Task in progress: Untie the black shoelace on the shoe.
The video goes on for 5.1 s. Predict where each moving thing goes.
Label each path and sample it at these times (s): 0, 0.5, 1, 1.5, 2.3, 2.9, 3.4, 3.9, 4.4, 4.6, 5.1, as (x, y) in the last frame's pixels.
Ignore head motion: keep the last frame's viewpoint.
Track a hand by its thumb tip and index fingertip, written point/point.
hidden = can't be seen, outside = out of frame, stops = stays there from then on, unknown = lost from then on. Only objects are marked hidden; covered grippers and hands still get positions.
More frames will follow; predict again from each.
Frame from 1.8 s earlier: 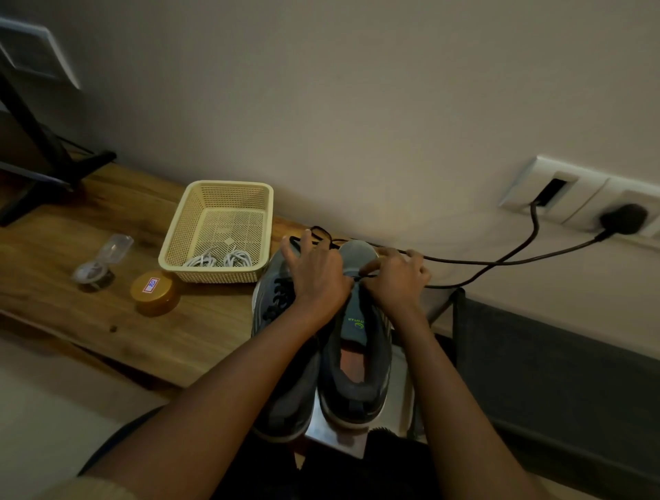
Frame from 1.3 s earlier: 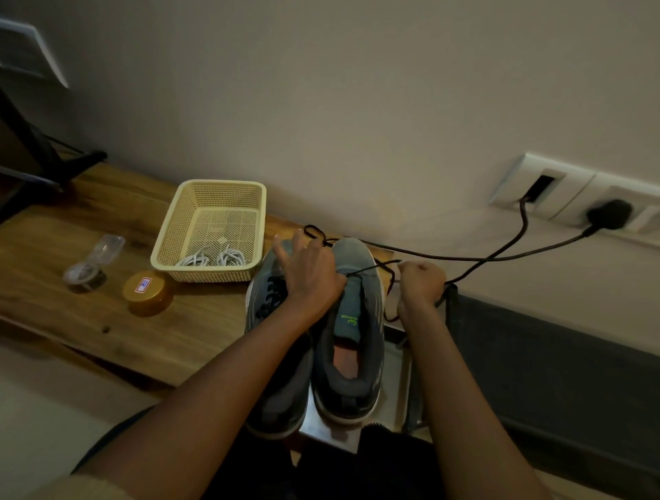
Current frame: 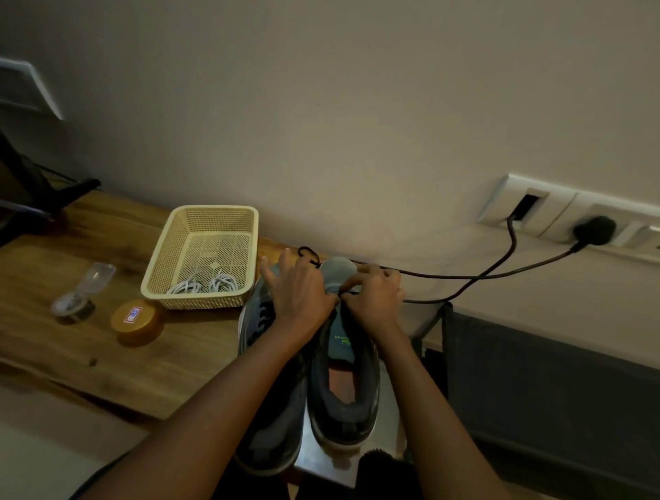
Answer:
black shoelace: (345, 292) (369, 282) (350, 290) (368, 287) (366, 276) (380, 257) (342, 239) (300, 243) (381, 252) (359, 236) (339, 222)
left hand: (333, 287)/(318, 284) (335, 293)/(315, 292) (337, 293)/(312, 287) (335, 291)/(314, 286) (326, 285)/(314, 280) (377, 273)/(379, 281) (329, 203)/(336, 201) (205, 206)/(218, 201) (379, 234)/(397, 243) (349, 191)/(363, 203) (288, 53)/(319, 102)
right hand: (344, 290)/(339, 286) (400, 277)/(401, 274) (354, 286)/(348, 286) (394, 281)/(390, 282) (377, 276)/(372, 280) (433, 199)/(433, 196) (335, 260)/(343, 222) (398, 260)/(389, 252) (384, 182)/(361, 165) (395, 180)/(384, 170) (362, 255)/(336, 257)

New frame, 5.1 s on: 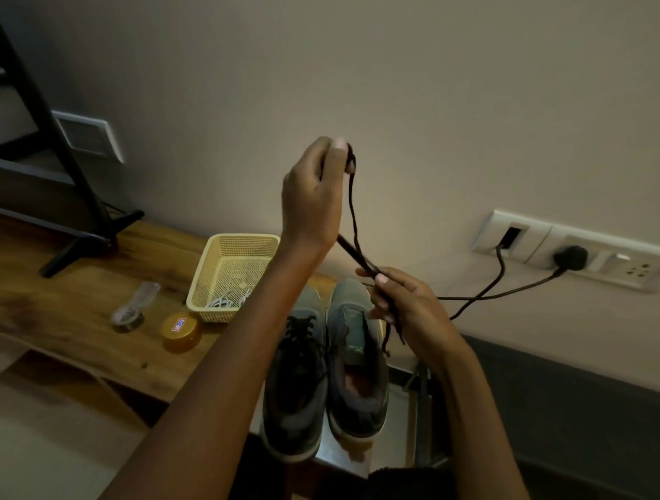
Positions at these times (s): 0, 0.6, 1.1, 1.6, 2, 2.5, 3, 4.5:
black shoelace: (358, 247) (385, 340) (345, 380) (357, 362) (374, 382) (355, 373) (367, 385) (351, 362)
left hand: (327, 137)/(346, 167) (369, 327)/(366, 335) (343, 396)/(340, 355) (352, 348)/(352, 351) (362, 358)/(361, 353) (347, 362)/(344, 346) (349, 350)/(352, 348) (322, 323)/(330, 324)
right hand: (374, 274)/(353, 275) (389, 317)/(393, 325) (355, 363)/(361, 362) (358, 358)/(362, 338) (378, 372)/(376, 355) (359, 371)/(359, 383) (390, 349)/(383, 345) (344, 360)/(347, 360)

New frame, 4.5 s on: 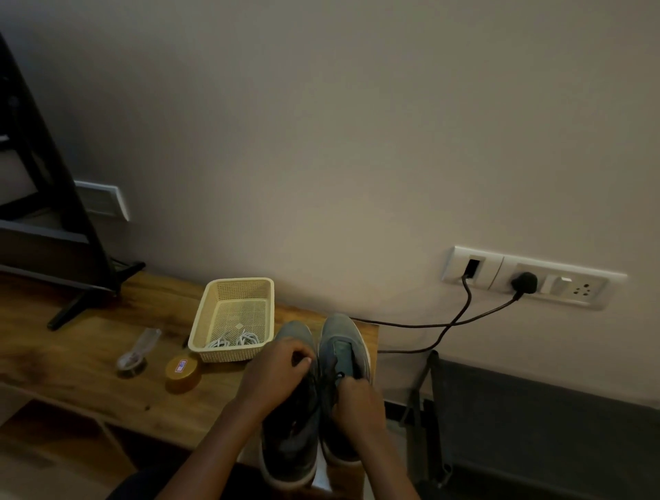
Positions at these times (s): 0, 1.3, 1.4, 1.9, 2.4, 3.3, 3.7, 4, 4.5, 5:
black shoelace: (338, 387) (337, 401) (337, 401) (337, 401) hidden hidden hidden hidden hidden hidden
black shoelace: (300, 363) (284, 359) (281, 358) (279, 358) (291, 361) (291, 365) (293, 369) (292, 367) stops
left hand: (311, 353)/(319, 353) (281, 349)/(279, 350) (274, 335)/(274, 339) (229, 332)/(232, 341) (294, 378)/(293, 360) (290, 354)/(287, 359) (296, 383)/(303, 364) (302, 367)/(299, 365) (290, 369)/(299, 357) (297, 361)/(295, 358)
right hand: (333, 387)/(336, 387) (305, 377)/(301, 365) (307, 371)/(302, 362) (354, 292)/(357, 285) (310, 355)/(313, 358) (304, 369)/(319, 365) (307, 369)/(315, 373) (305, 369)/(315, 371) (308, 370)/(317, 368) (307, 371)/(316, 373)

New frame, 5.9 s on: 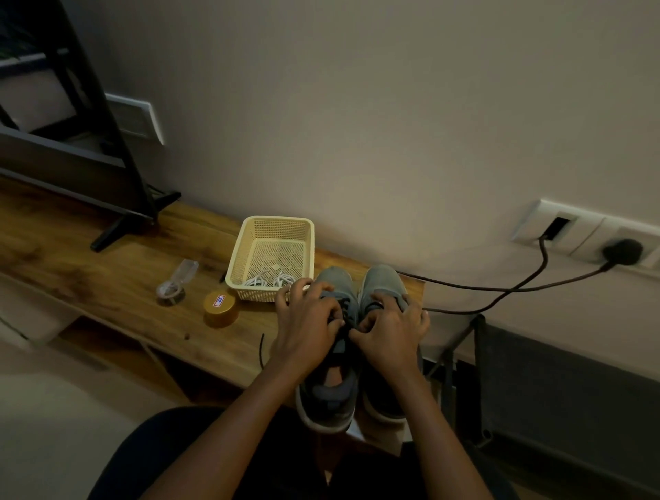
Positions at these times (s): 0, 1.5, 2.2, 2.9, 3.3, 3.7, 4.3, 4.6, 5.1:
black shoelace: (342, 314) (340, 320) (314, 319) (330, 313) (334, 310) (331, 312) (331, 312) (331, 310) (336, 311)
left hand: (345, 313)/(341, 310) (346, 330)/(344, 319) (271, 289)/(269, 291) (321, 327)/(310, 315) (323, 325)/(312, 326) (323, 321)/(314, 322) (320, 321)/(308, 321) (325, 323)/(314, 322) (322, 320)/(309, 318)
right hand: (350, 325)/(360, 330) (352, 321)/(361, 305) (352, 323)/(359, 320) (336, 315)/(335, 314) (354, 301)/(354, 294) (328, 328)/(330, 324) (342, 306)/(340, 298) (329, 321)/(328, 317) (359, 298)/(358, 294)

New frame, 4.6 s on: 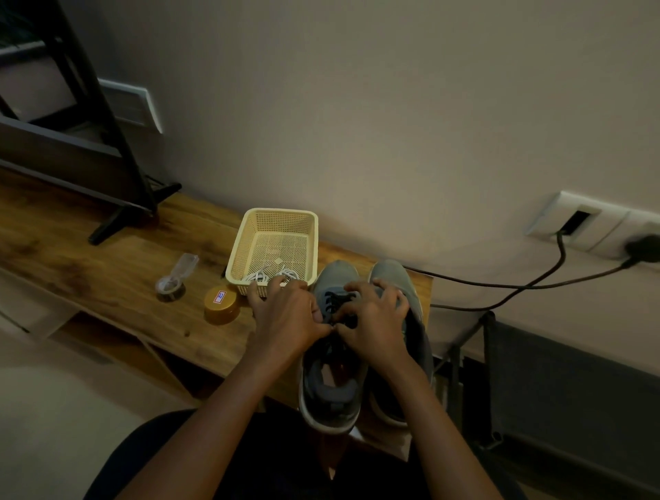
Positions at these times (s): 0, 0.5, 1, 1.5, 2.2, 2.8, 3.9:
black shoelace: (336, 307) (342, 308) (335, 307) (335, 309) (337, 308) (350, 307) (347, 303)
left hand: (330, 321)/(318, 321) (326, 318)/(314, 317) (324, 318)/(313, 321) (324, 319)/(312, 324) (324, 319)/(308, 324) (317, 319)/(300, 325) (346, 309)/(344, 308)
right hand: (334, 319)/(333, 314) (366, 295)/(365, 291) (335, 314)/(337, 311) (344, 314)/(339, 302) (350, 306)/(348, 289) (415, 277)/(415, 280) (350, 313)/(363, 317)

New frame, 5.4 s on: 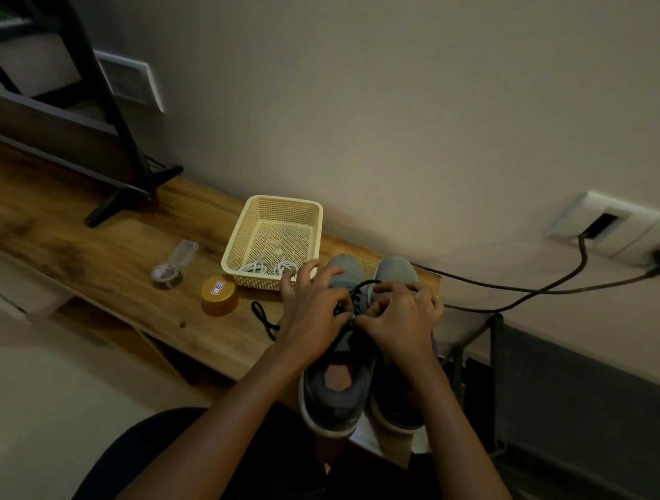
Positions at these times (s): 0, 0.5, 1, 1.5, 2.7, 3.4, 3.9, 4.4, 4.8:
black shoelace: (353, 299) (344, 297) (350, 304) (351, 306) (339, 303) (326, 311) (341, 305) stops
left hand: (354, 311)/(351, 304) (344, 301)/(346, 273) (345, 293)/(340, 293) (355, 317)/(351, 305) (327, 287)/(324, 278) (287, 260)/(286, 261) (341, 317)/(327, 317) (335, 315)/(323, 319) (339, 317)/(330, 306)
right hand: (355, 306)/(368, 295) (360, 311)/(371, 299) (357, 310)/(369, 304) (357, 308)/(370, 294) (360, 311)/(375, 320) (363, 315)/(381, 322) (343, 314)/(343, 301) (364, 293)/(363, 283) (339, 316)/(338, 308)

